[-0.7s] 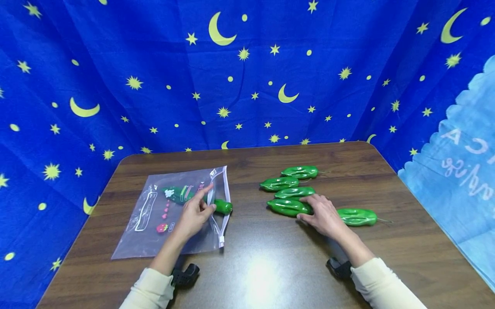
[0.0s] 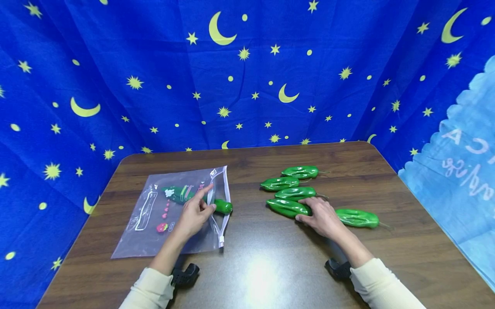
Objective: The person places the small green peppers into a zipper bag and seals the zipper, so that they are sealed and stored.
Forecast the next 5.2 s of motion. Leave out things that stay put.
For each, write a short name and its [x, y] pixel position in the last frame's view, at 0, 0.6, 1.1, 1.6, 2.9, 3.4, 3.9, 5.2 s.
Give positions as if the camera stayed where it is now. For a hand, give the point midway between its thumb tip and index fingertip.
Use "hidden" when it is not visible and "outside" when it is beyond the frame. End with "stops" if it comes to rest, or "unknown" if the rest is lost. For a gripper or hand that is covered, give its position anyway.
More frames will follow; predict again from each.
green pepper: [288, 208] [276, 212] [268, 212] [261, 211] [243, 208] [237, 209] [230, 207] [214, 204]
right hand: [296, 210] [284, 212] [275, 212] [269, 211] [252, 209] [245, 210] [237, 208] [219, 204]

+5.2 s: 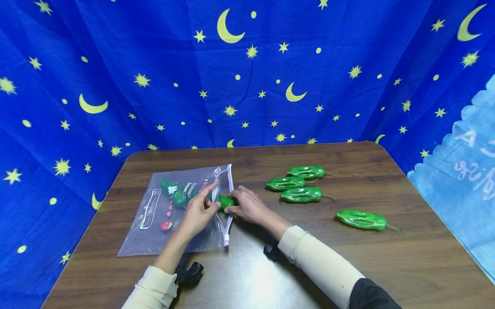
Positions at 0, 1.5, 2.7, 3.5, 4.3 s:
right hand: [225, 203] [251, 201] [320, 207] [354, 211] [368, 219]

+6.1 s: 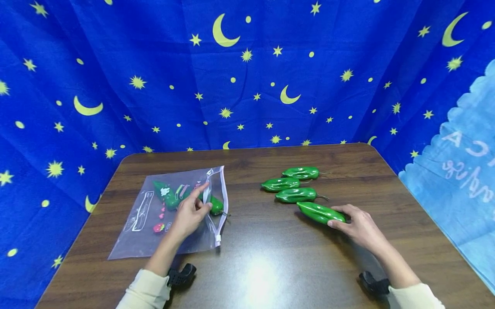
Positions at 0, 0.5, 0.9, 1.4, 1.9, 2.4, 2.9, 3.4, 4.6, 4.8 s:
green pepper: [322, 214] [305, 212] [290, 211] [273, 212] [261, 211] [252, 210] [243, 210] [235, 209] [220, 207] [218, 207]
right hand: [328, 215] [312, 213] [297, 212] [280, 213] [268, 210] [258, 209] [251, 209] [242, 209] [226, 207] [223, 207]

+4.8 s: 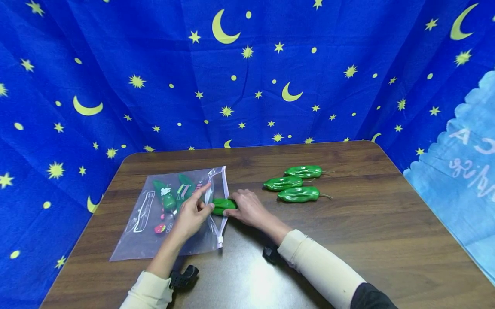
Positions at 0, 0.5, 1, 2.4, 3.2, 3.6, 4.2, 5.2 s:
green pepper: [299, 195] [299, 195] [299, 195] [299, 195] [298, 195] [298, 195] [298, 195] [286, 200]
right hand: [225, 207] [216, 208] [226, 206] [279, 190] [301, 190] [304, 193] [306, 195] [293, 199]

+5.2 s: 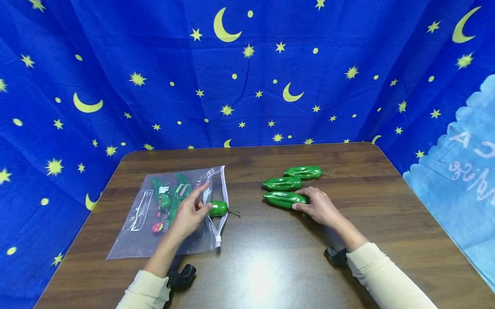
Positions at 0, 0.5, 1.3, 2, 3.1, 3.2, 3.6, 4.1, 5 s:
green pepper: [285, 200] [273, 204] [256, 206] [246, 209] [230, 210] [229, 210] [221, 208] [214, 209] [209, 208]
right hand: [292, 200] [281, 203] [263, 205] [254, 207] [236, 209] [235, 209] [229, 207] [221, 207] [231, 203]

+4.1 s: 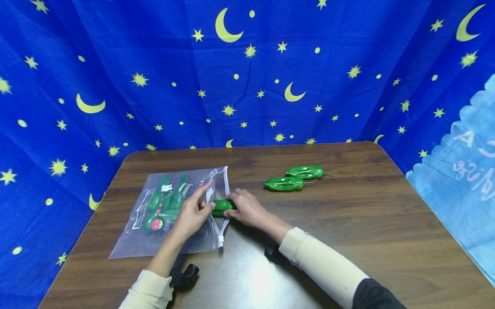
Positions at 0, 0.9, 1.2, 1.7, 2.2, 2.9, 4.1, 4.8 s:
green pepper: [285, 184] [285, 184] [285, 184] [285, 184] [283, 184] [283, 181] [284, 183] [275, 194]
right hand: [223, 207] [233, 203] [245, 199] [269, 187] [282, 181] [289, 184] [288, 187] [282, 197]

